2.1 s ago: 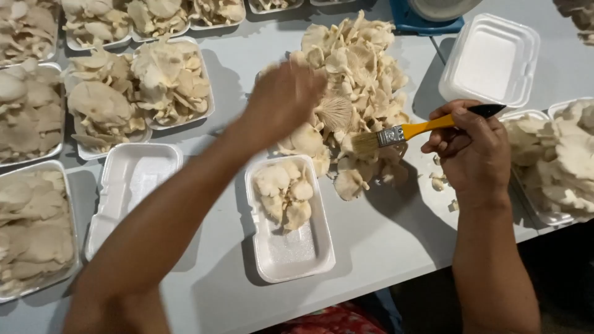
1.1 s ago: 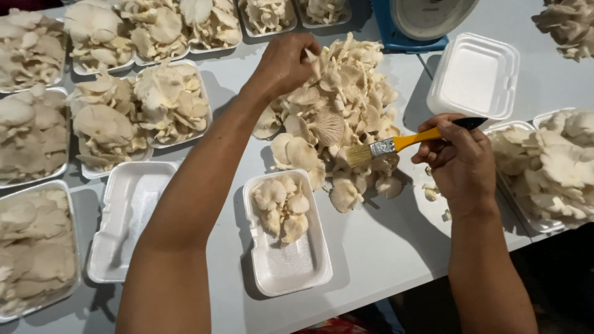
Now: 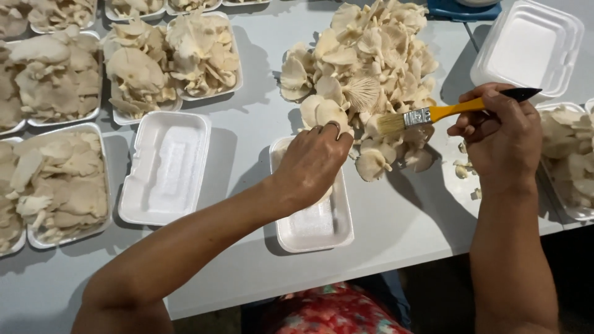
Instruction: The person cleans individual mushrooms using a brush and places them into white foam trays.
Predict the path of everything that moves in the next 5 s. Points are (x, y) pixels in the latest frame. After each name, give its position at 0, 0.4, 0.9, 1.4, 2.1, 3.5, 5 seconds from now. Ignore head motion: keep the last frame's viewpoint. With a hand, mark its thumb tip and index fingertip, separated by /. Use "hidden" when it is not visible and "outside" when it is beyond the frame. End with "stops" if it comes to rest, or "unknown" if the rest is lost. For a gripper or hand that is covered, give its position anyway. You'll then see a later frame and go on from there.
yellow-handled brush: (455, 109) (458, 109) (459, 109) (461, 110) (467, 108) (448, 108) (484, 104)
small oyster mushroom: (335, 119) (327, 158) (321, 152) stops
left hand: (313, 153)/(332, 156) (317, 139)/(311, 160) (310, 142)/(307, 157) (315, 141)/(309, 154) (383, 42)/(375, 47) (305, 149)/(307, 143) (304, 178)/(304, 177)
right hand: (486, 96)/(478, 98) (490, 95)/(480, 99) (491, 95)/(482, 98) (492, 95)/(480, 99) (499, 93)/(487, 97) (489, 97)/(478, 95) (526, 97)/(518, 99)

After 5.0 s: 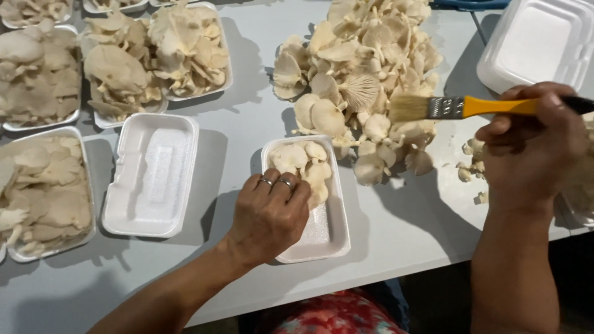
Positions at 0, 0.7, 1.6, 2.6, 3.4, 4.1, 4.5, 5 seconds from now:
yellow-handled brush: (492, 107) (554, 99) (510, 105) (475, 114) (522, 108) (528, 105) (518, 106) (509, 109)
small oyster mushroom: hidden hidden (372, 98) (289, 209) (293, 214) (293, 214) (293, 214) hidden
small oyster mushroom: hidden hidden hidden hidden hidden hidden (407, 108) (319, 204)
left hand: (298, 186)/(298, 185) (391, 107)/(384, 110) (375, 105)/(373, 110) (275, 207)/(282, 206) (327, 137)/(332, 150) (390, 101)/(383, 99) (374, 116)/(391, 111) (312, 201)/(321, 194)
right hand: (539, 100)/(530, 102) outside/(586, 90) (547, 97)/(529, 95) (511, 104)/(494, 103) (561, 97)/(545, 95) (566, 95)/(543, 94) (557, 93)/(535, 96) (548, 95)/(528, 98)

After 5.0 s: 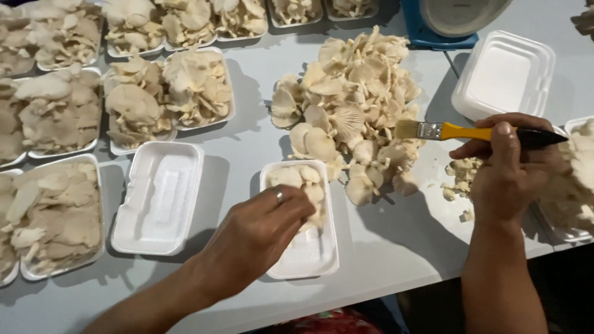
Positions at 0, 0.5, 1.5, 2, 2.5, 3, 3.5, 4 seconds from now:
yellow-handled brush: (476, 134) (477, 134) (450, 151) (445, 155) (444, 155) (445, 156) (496, 128) (504, 129)
small oyster mushroom: (311, 219) (285, 223) (282, 221) (286, 220) (285, 212) (284, 210) hidden hidden
left hand: (305, 216)/(312, 209) (270, 235)/(284, 231) (279, 204)/(277, 212) (276, 237)/(283, 229) (275, 211)/(276, 220) (283, 217)/(274, 231) (304, 156)/(312, 154) (394, 97)/(378, 114)
right hand: (506, 122)/(491, 124) (505, 122)/(491, 125) (488, 137)/(478, 135) (482, 144)/(472, 138) (481, 145)/(472, 139) (483, 140)/(470, 136) (541, 123)/(524, 124) (537, 120)/(523, 120)

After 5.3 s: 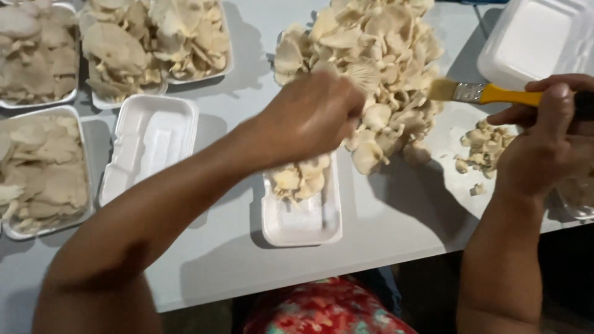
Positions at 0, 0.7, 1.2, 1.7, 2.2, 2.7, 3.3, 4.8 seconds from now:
yellow-handled brush: (516, 96) (523, 100) (546, 112) (546, 110) (526, 110) (514, 107) (517, 114) hidden
small oyster mushroom: (354, 125) (326, 169) (308, 197) stops
small oyster mushroom: hidden hidden hidden (390, 134) (318, 181) (282, 208) (286, 203) (293, 202)
left hand: (336, 110)/(338, 135) (306, 193)/(315, 206) (392, 115)/(385, 132) (383, 125)/(387, 138) (311, 180)/(315, 180) (274, 211)/(271, 208) (276, 203)/(274, 208) (287, 212)/(285, 194)
right hand: (565, 85)/(542, 87) (574, 87)/(550, 90) (590, 90)/(572, 91) (590, 90)/(575, 95) (576, 92)/(547, 102) (563, 109)/(537, 103) (570, 109)/(541, 112) unknown

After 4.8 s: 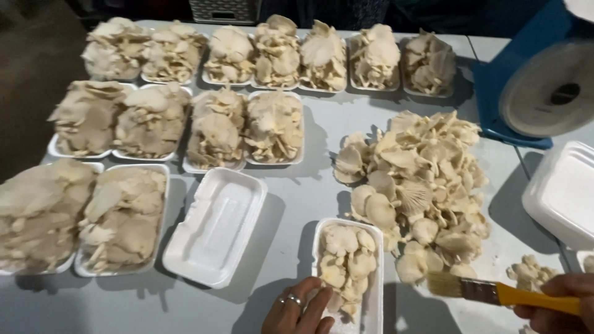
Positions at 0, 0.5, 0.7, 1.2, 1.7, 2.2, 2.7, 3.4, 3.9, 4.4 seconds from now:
yellow-handled brush: hidden hidden (527, 309) (528, 304) (516, 301) (527, 311) outside (584, 271) (573, 269) (565, 276)
small oyster mushroom: hidden hidden hidden hidden hidden hidden hidden hidden (421, 185) (372, 284)
left hand: (329, 313)/(329, 294) (327, 306)/(332, 310) (320, 312)/(328, 305) (333, 316)/(331, 303) (326, 321)/(334, 298) (328, 303)/(338, 295) (362, 252)/(362, 259) (423, 170)/(435, 169) (421, 184)/(420, 188) (367, 281)/(375, 277)

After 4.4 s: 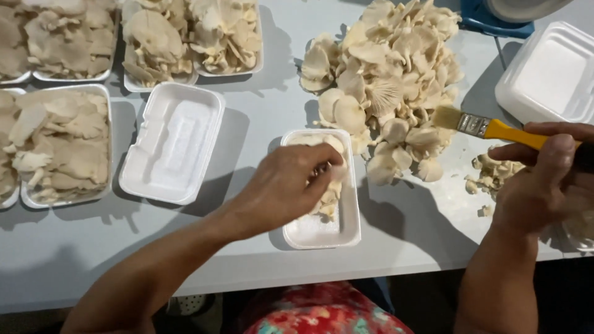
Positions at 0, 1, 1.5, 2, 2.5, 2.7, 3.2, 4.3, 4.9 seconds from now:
yellow-handled brush: (524, 138) (506, 146) (569, 143) (521, 138) (519, 132) (510, 129) (530, 125) (506, 146) (490, 154)
small oyster mushroom: (337, 173) (335, 189) (335, 196) stops
small oyster mushroom: hidden hidden hidden hidden (433, 112) (407, 101) (402, 93) (381, 101) (350, 113)
left hand: (330, 169)/(339, 166) (320, 193)/(328, 198) (361, 137)/(357, 157) (454, 136)/(460, 119) (432, 115)/(430, 116) (405, 105)/(410, 99) (392, 82)/(407, 85) (377, 99)/(377, 105) (342, 110)/(360, 96)
right hand: (570, 134)/(548, 130) (559, 135)/(538, 135) outside (554, 117)/(540, 122) (553, 128)/(540, 124) (547, 138)/(538, 123) (577, 137)/(559, 125) (533, 131)/(514, 134) (511, 140)/(496, 138)

